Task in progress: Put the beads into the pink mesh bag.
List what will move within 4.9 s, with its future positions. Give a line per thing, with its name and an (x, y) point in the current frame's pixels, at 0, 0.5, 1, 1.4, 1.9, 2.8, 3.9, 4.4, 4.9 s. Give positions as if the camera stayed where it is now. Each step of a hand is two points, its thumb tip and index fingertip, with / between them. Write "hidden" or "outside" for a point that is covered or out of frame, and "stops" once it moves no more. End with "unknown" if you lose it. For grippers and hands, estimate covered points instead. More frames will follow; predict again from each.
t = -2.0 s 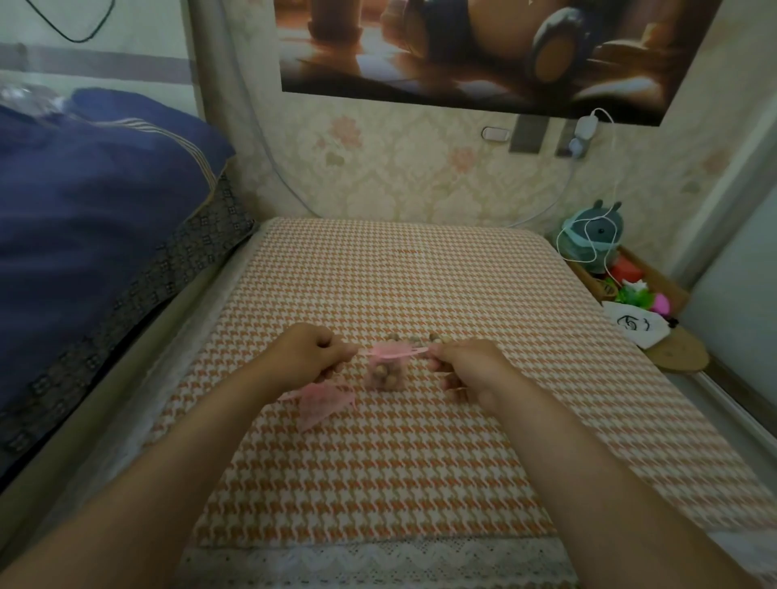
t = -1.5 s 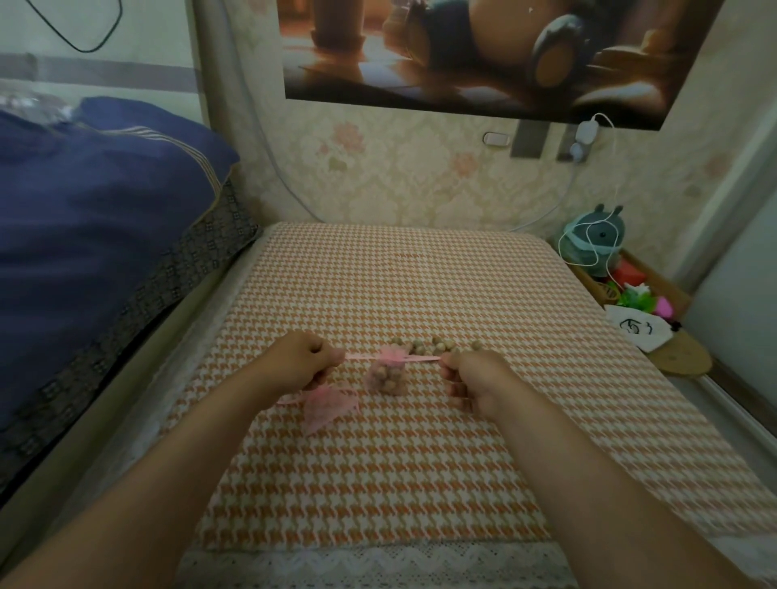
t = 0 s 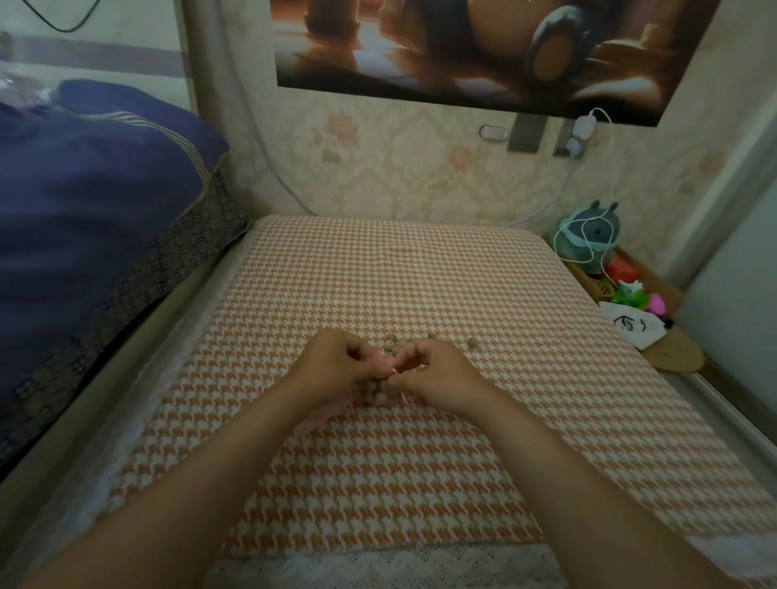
pink mesh bag full of beads: (378, 381) (376, 386) (382, 381) (379, 391) (378, 384) (387, 420) (373, 433) stops
left hand: (389, 370)/(386, 366) (370, 407)/(378, 389) (381, 388)/(382, 365) (370, 387)/(369, 376) (354, 370)/(354, 380) (373, 395)/(373, 412) (336, 397)/(341, 401) (367, 397)/(380, 401) (366, 395)/(376, 393)
right hand: (389, 384)/(392, 371) (370, 379)/(375, 378) (376, 369)/(377, 367) (388, 381)/(385, 379) (399, 368)/(409, 393) (429, 374)/(411, 384) (427, 433)/(427, 443) (378, 382)/(381, 370) (374, 388)/(371, 378)

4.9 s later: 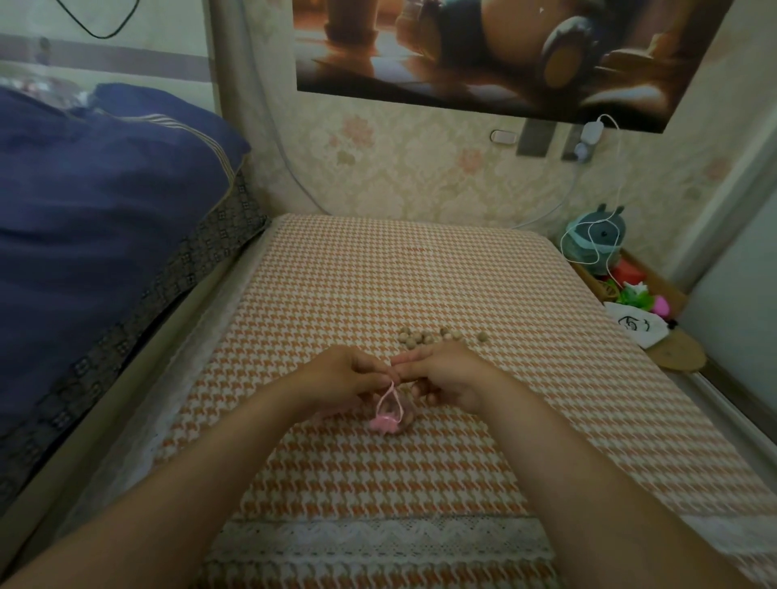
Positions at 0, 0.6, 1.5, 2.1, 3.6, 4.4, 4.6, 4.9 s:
pink mesh bag full of beads: (391, 415) (393, 411) (402, 380) (406, 380) (401, 385) (409, 391) (417, 388) (416, 389)
left hand: (385, 380)/(394, 379) (395, 371)/(386, 387) (410, 377)/(376, 379) (412, 366)/(383, 377) (398, 365)/(400, 359) (407, 364)/(403, 345) (407, 368)/(409, 349) (405, 370)/(409, 355)
right hand: (392, 374)/(389, 366) (378, 390)/(385, 386) (422, 358)/(418, 359) (432, 368)/(424, 364) (402, 360)/(399, 360) (405, 356)/(400, 353) (405, 357)/(410, 352) (408, 358)/(403, 360)

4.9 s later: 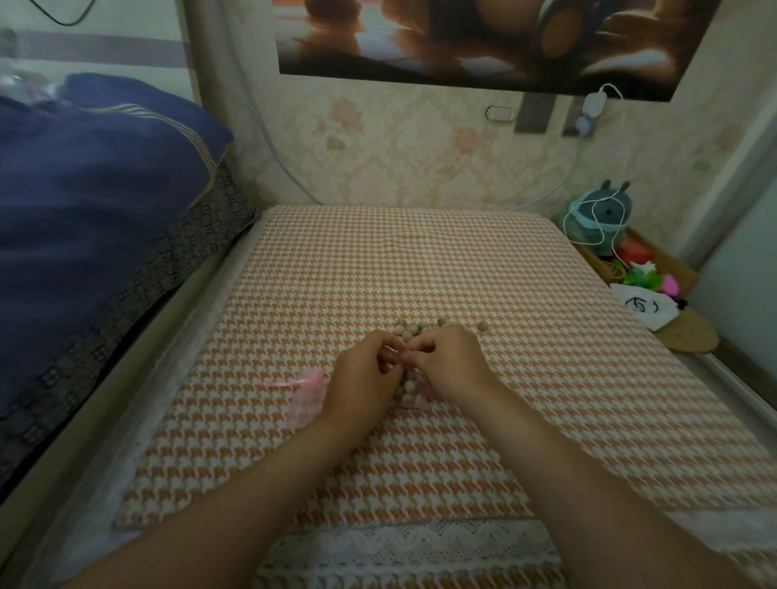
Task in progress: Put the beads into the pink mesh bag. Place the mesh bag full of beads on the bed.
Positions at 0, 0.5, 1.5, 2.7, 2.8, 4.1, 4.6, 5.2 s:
pink mesh bag full of beads: (412, 385) (415, 388) (417, 385) (409, 395) (410, 395) hidden (241, 363) (241, 363)
pink mesh drawstring bag: (307, 398) (307, 398) (307, 398) (307, 398) (307, 398) (307, 398) (319, 400) (368, 376)
left hand: (400, 365)/(403, 349) (407, 366)/(402, 355) (411, 371)/(409, 369) (383, 372)/(381, 380) (397, 376)/(383, 371) (261, 339)/(258, 313) (321, 382)/(313, 379) (359, 355)/(368, 335)
right hand: (402, 353)/(397, 355) (414, 357)/(405, 365) (414, 356)/(412, 376) (426, 372)/(423, 374) (421, 374)/(425, 395) (303, 347)/(292, 329) (311, 391)/(319, 381) (380, 354)/(381, 369)

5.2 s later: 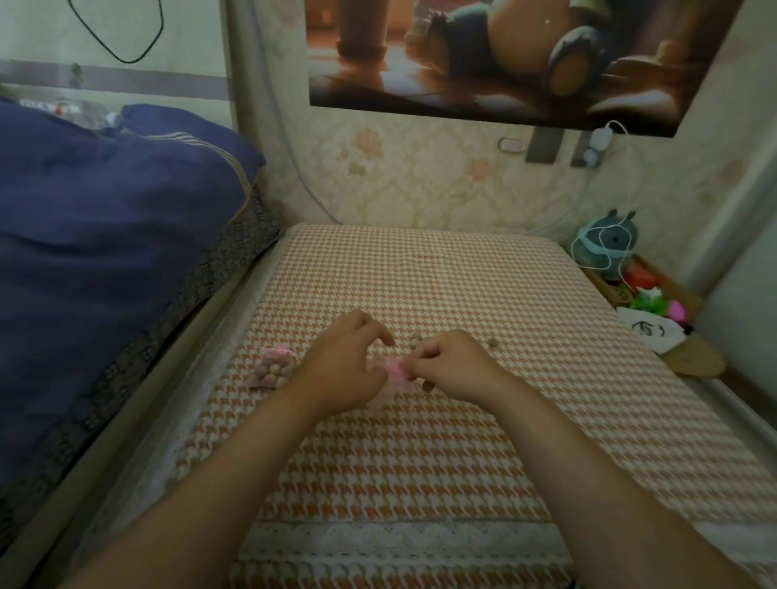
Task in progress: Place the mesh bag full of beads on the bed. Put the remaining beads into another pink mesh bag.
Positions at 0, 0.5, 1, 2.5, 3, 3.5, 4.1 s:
pink mesh drawstring bag: (391, 383) (407, 384) (394, 400) (385, 421) (368, 411) stops
bunch of wooden beads: (448, 345) (448, 345) (448, 345) (448, 345) (448, 345) (448, 345) (467, 345)
left hand: (383, 363)/(391, 345) (395, 369)/(397, 368) (385, 360)/(392, 352) (378, 386)/(372, 394) (355, 379)/(365, 373) (418, 353)/(413, 321) (457, 359)/(452, 327)
right hand: (402, 363)/(403, 376) (401, 361)/(401, 357) (413, 359)/(392, 371) (389, 404)/(399, 398) (388, 387)/(383, 366) (454, 361)/(452, 338) (458, 370)/(463, 349)

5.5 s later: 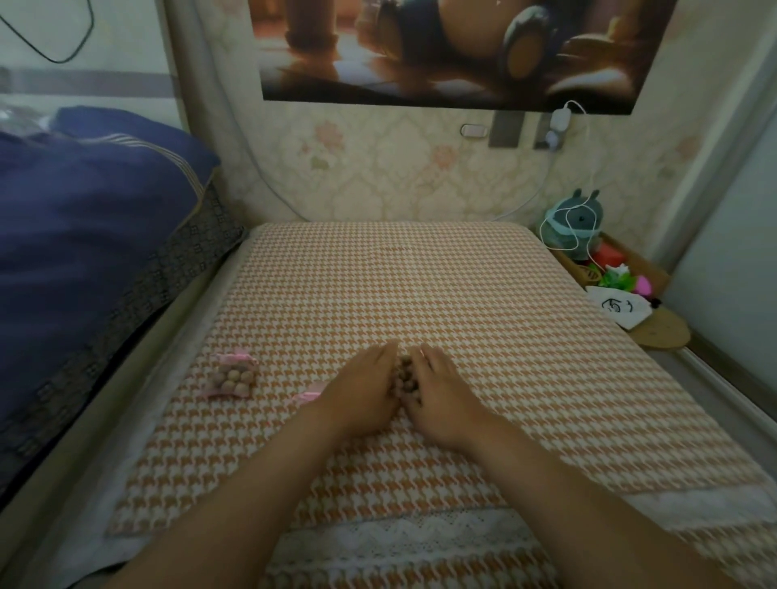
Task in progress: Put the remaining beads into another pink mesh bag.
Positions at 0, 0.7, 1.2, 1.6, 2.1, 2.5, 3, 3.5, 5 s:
pink mesh drawstring bag: (311, 398) (311, 398) (316, 436) (332, 399) (346, 388) (340, 389) (344, 383) (346, 381) (354, 381)
left hand: (398, 388)/(393, 337) (330, 382)/(341, 350) (316, 402)/(321, 401) (340, 344)/(331, 370) (352, 356)/(358, 355) (345, 347)/(340, 363) (341, 354)/(355, 352) (343, 351)/(359, 348) (352, 358)/(373, 350)
right hand: (403, 388)/(415, 342) (384, 388)/(382, 365) (363, 369)/(359, 360) (356, 342)/(350, 325) (351, 351)/(350, 342) (377, 365)/(362, 374) (395, 377)/(382, 366) (387, 336)/(384, 330) (404, 362)/(407, 364)

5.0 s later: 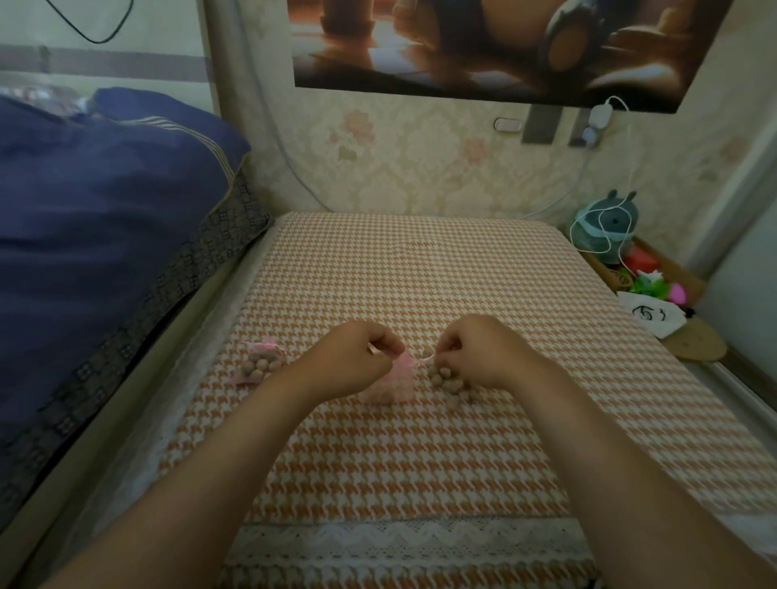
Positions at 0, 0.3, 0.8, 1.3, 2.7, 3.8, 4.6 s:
pink mesh drawstring bag: (390, 379) (392, 379) (391, 376) (430, 366) (507, 401) (506, 384) (507, 388)
left hand: (384, 354)/(405, 347) (388, 355)/(404, 349) (388, 354)/(407, 344) (425, 321)/(431, 318) (526, 370)/(520, 366) (466, 384)/(472, 386) (517, 358)/(517, 353)
right hand: (436, 361)/(438, 363) (400, 339)/(396, 334) (393, 342)/(388, 346) (451, 337)/(456, 356) (521, 372)/(515, 384) (524, 359)/(540, 381) (525, 360)/(515, 374)

